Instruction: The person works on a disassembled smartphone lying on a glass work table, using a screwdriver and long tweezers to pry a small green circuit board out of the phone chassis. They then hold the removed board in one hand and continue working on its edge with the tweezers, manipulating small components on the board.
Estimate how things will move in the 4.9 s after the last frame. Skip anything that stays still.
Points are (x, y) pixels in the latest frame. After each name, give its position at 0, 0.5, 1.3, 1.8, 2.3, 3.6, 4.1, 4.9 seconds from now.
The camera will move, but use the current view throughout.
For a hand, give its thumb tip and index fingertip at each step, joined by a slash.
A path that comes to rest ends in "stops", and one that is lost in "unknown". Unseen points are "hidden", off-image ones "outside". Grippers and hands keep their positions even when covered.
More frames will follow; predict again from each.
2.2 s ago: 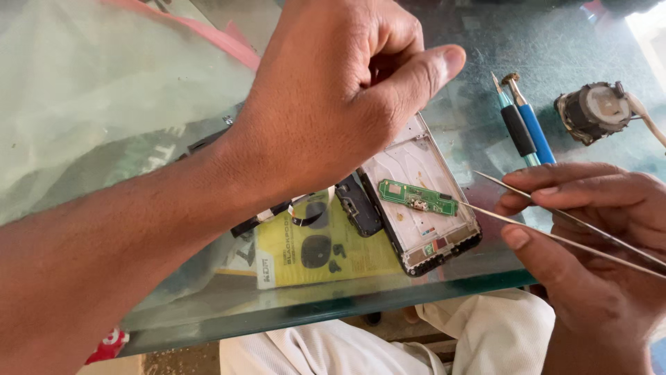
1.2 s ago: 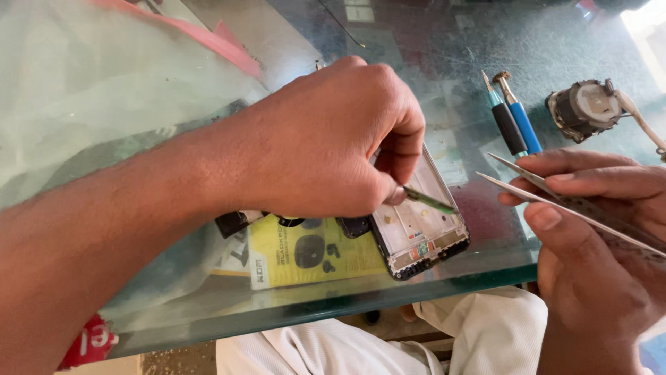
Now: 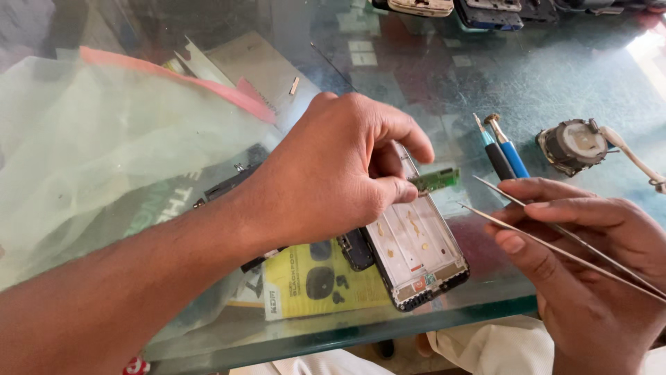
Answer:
small green circuit board: (425, 183) (419, 79) (420, 136) (430, 195) (441, 204) (458, 202) (462, 215) (464, 219)
long metal tweezers: (572, 246) (585, 306) (606, 278) (598, 289) (575, 304) (597, 280) (608, 285) (614, 286)
left hand: (410, 193)/(427, 157) (398, 109)/(424, 35) (424, 131)/(450, 84) (436, 184)/(461, 147) (423, 225)/(474, 159) (440, 210)/(484, 166) (444, 221)/(494, 176) (447, 224)/(497, 177)
right hand: (510, 226)/(544, 204) (488, 276)/(506, 249) (507, 246)/(531, 217) (503, 247)/(532, 219) (483, 257)/(506, 230) (537, 266)/(558, 261) (557, 264)/(567, 271) (560, 265)/(569, 268)

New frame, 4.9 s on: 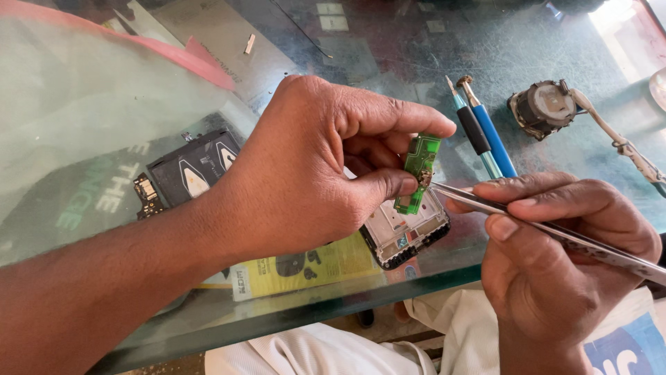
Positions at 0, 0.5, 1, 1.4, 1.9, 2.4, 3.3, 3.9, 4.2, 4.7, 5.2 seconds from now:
small green circuit board: (418, 173) (412, 175) (407, 176) (408, 178) (411, 179) (410, 178) (422, 181) (412, 181) (416, 186) (413, 164) (418, 144)
long metal tweezers: (557, 232) (551, 230) (546, 259) (541, 273) (521, 280) (527, 278) (539, 273) (540, 254) (548, 222) (553, 224) (556, 223)
left hand: (404, 181)/(450, 129) (403, 181)/(448, 131) (412, 171)/(432, 152) (405, 167)/(419, 142) (412, 172)/(417, 144) (412, 169)/(418, 144) (432, 163)/(411, 170) (399, 191)/(425, 161) (398, 196)/(428, 163) (400, 179)/(435, 135) (412, 168)/(431, 144)
right hand: (510, 216)/(518, 219) (497, 218)/(511, 216) (482, 215)/(518, 219) (466, 226)/(509, 214) (454, 233)/(489, 233) (454, 224)/(493, 230) (469, 212)/(504, 227) (474, 206)/(500, 217) (499, 201)/(512, 218) (490, 207)/(524, 181) (486, 206)/(514, 188)

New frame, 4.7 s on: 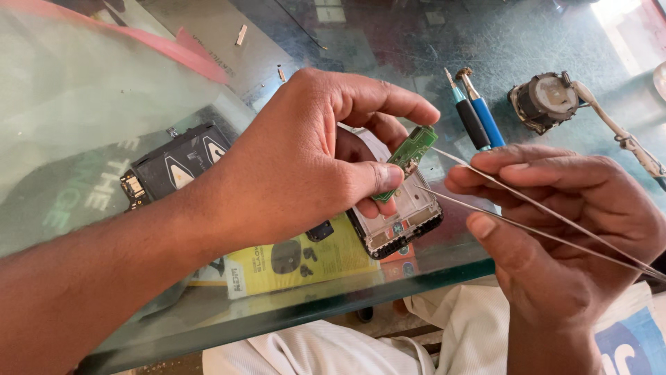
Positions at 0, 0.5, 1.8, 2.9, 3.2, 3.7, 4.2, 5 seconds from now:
small green circuit board: (406, 161) (411, 140) (429, 155) (427, 156) (430, 156) (433, 166) (446, 181) (461, 237)
long metal tweezers: (552, 224) (555, 223) (560, 223) (561, 225) (569, 228) (562, 252) (569, 234) (569, 213)
left hand: (393, 177)/(429, 131) (405, 166)/(425, 140) (423, 171)/(422, 185) (423, 176)/(407, 202) (422, 173)/(412, 196) (425, 183)/(412, 203) (427, 203)/(426, 198) (447, 265)/(459, 258)
right hand: (486, 206)/(522, 179) (483, 205)/(511, 186) (508, 192)/(534, 198) (479, 209)/(504, 182) (489, 196)/(511, 182) (479, 190)/(506, 194) (485, 206)/(507, 209) (526, 232)/(530, 225)

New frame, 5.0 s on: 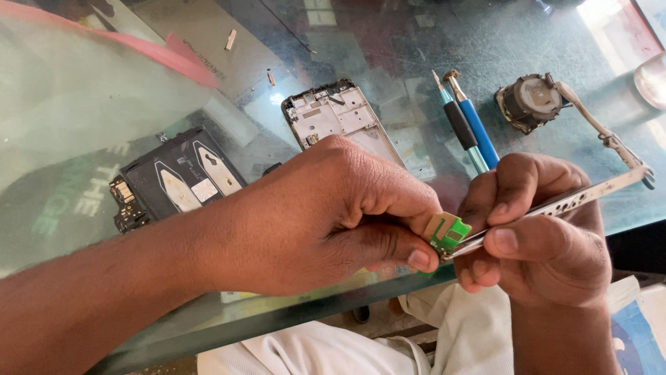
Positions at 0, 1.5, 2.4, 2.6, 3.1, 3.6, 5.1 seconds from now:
small green circuit board: (444, 235) (434, 177) (406, 172) (411, 171) (423, 184) (426, 189) (427, 193)
long metal tweezers: (548, 210) (572, 224) (474, 305) (526, 293) (556, 245) stops
left hand: (432, 263)/(444, 255) (436, 231)/(420, 231) (402, 209)/(348, 227) (406, 208)/(357, 222) (407, 223)/(390, 222) (411, 227)/(386, 231) (419, 237)/(394, 241)
right hand: (508, 230)/(512, 223) (501, 202)/(513, 205) (425, 211)/(458, 247) (453, 222)/(484, 229) (485, 214)/(499, 206) (486, 220)/(498, 221) (496, 225)/(502, 226)

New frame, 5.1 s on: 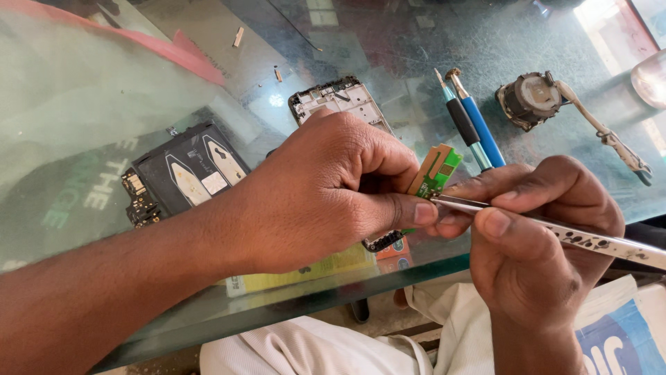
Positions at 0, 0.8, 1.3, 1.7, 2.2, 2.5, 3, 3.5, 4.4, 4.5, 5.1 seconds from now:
small green circuit board: (433, 179) (434, 176) (422, 171) (420, 166) (416, 168) (413, 173) (401, 185) (422, 147) (382, 89) (375, 90) (400, 141)
long metal tweezers: (557, 231) (559, 231) (542, 267) (463, 283) (455, 286) (455, 293) (506, 301) (565, 225) (534, 188) (513, 178) (546, 215)
left hand: (425, 221)/(400, 225) (429, 218)/(410, 223) (405, 200)/(374, 217) (410, 203)/(368, 211) (405, 188)/(363, 205) (393, 194)/(357, 214) (408, 184)/(370, 202) (406, 176)/(411, 173) (396, 135)/(386, 94) (391, 132)/(381, 52) (393, 171)/(433, 93)
right hand: (498, 211)/(503, 212) (491, 205)/(508, 211) (464, 210)/(494, 215) (419, 214)/(457, 239) (415, 205)/(443, 240) (414, 214)/(441, 243) (450, 206)/(477, 236) (497, 183)/(510, 177) (476, 182)/(492, 120) (476, 180)/(480, 118) (504, 180)/(501, 177)

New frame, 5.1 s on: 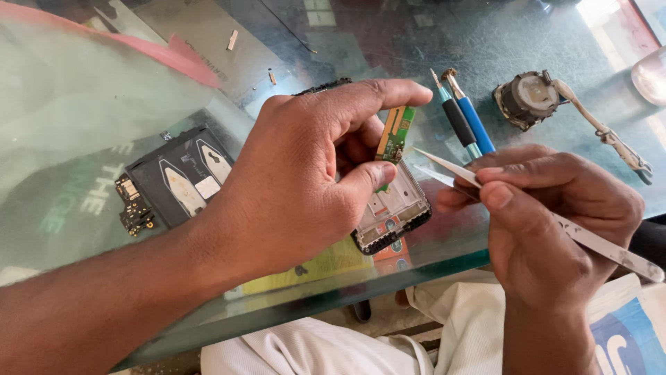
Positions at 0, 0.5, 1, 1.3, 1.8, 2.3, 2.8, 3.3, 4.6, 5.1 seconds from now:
small green circuit board: (392, 144) (392, 152) (409, 152) (405, 159) (411, 169) (406, 171) (403, 171) (404, 171) (403, 177) (402, 178)
long metal tweezers: (541, 217) (529, 222) (547, 243) (527, 255) (540, 253) (533, 257) (526, 265) (533, 263) (533, 254) (530, 255)
left hand: (386, 174)/(425, 95) (386, 188)/(420, 116) (395, 160)/(416, 138) (389, 165)/(413, 143) (387, 168)/(414, 151) (382, 170)/(410, 155) (385, 170)/(406, 157) (387, 172)/(409, 164) (394, 172)/(409, 167) (392, 172)/(409, 168)
right hand: (499, 182)/(496, 178) (453, 204)/(474, 167) (474, 187)/(499, 174) (445, 204)/(476, 183) (446, 202)/(475, 192) (441, 205)/(467, 200) (430, 201)/(460, 199) (433, 199)/(460, 194) (442, 203)/(466, 192) (441, 205)/(468, 196)

